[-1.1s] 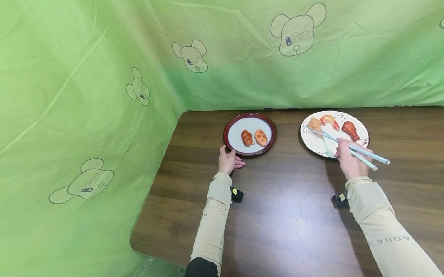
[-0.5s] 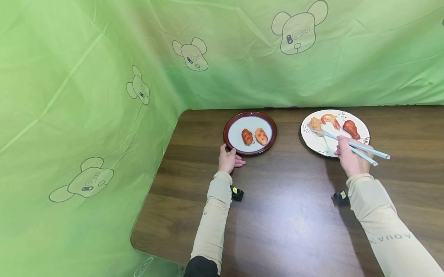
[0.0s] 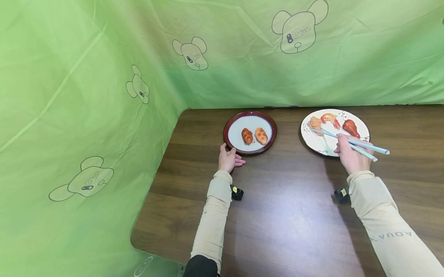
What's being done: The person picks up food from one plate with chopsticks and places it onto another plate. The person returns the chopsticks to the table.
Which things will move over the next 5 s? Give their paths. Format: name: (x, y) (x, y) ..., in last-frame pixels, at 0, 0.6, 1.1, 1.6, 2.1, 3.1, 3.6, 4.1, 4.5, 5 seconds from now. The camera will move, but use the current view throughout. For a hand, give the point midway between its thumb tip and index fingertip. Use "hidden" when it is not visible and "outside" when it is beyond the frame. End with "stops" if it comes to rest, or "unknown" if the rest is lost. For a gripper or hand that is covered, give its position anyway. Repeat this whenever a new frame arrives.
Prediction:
light blue chopsticks: (349, 142) (350, 141) (352, 140) (350, 137) (326, 138) (280, 141) (277, 142) (270, 142) (271, 141) (263, 142)
right hand: (344, 137) (345, 137) (347, 134) (342, 132) (320, 133) (277, 138) (274, 139) (269, 139) (270, 139) (261, 138)

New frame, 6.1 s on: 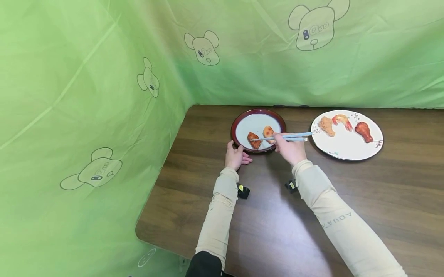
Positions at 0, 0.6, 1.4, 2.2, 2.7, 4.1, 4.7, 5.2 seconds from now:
light blue chopsticks: (280, 138) (270, 142) (275, 142) (288, 143) (289, 145) (364, 149) (402, 163) (408, 164)
dark brown chicken wing: (254, 140) (251, 141) (253, 140) (254, 139) (254, 138) (319, 126) (349, 137) (354, 140)
right hand: (278, 135) (267, 141) (272, 140) (291, 140) (292, 142) (370, 146) (407, 159) (411, 159)

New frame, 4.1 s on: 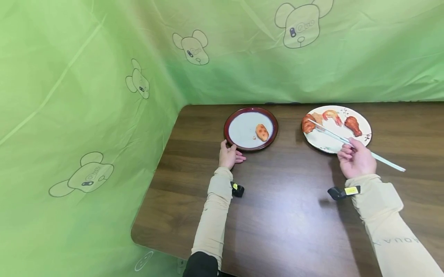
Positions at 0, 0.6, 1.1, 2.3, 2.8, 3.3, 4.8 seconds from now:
light blue chopsticks: (352, 144) (389, 156) (395, 157) (396, 154) (396, 154) (397, 155) (351, 147)
dark brown chicken wing: (309, 123) (338, 132) (343, 135) stops
right hand: (358, 141) (394, 153) (397, 152) (393, 144) (395, 144) (397, 145) (345, 138)

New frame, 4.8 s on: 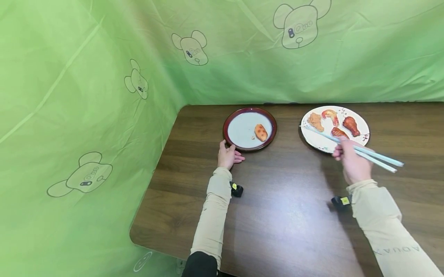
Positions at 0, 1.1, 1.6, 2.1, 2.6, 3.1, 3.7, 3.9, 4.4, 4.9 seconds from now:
light blue chopsticks: (350, 147) (288, 139) (271, 146) (276, 137) (285, 137) (286, 138) (304, 140) (330, 143) (367, 148) (367, 148)
light orange chicken wing: (261, 132) (258, 132) (253, 132) (253, 133) (255, 131) (255, 131) (271, 131) (291, 131) (320, 135) (320, 136)
right hand: (344, 138) (284, 134) (269, 141) (272, 133) (285, 132) (286, 134) (305, 136) (330, 138) (365, 144) (363, 144)

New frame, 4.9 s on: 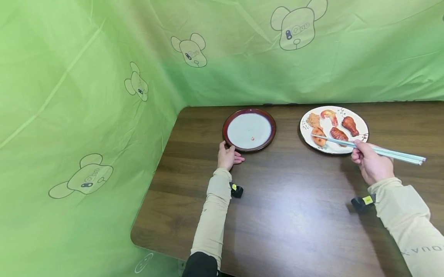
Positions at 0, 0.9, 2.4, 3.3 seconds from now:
light blue chopsticks: (366, 148) (369, 148) (307, 178) (287, 183)
right hand: (361, 143) (363, 147) (304, 173) (293, 178)

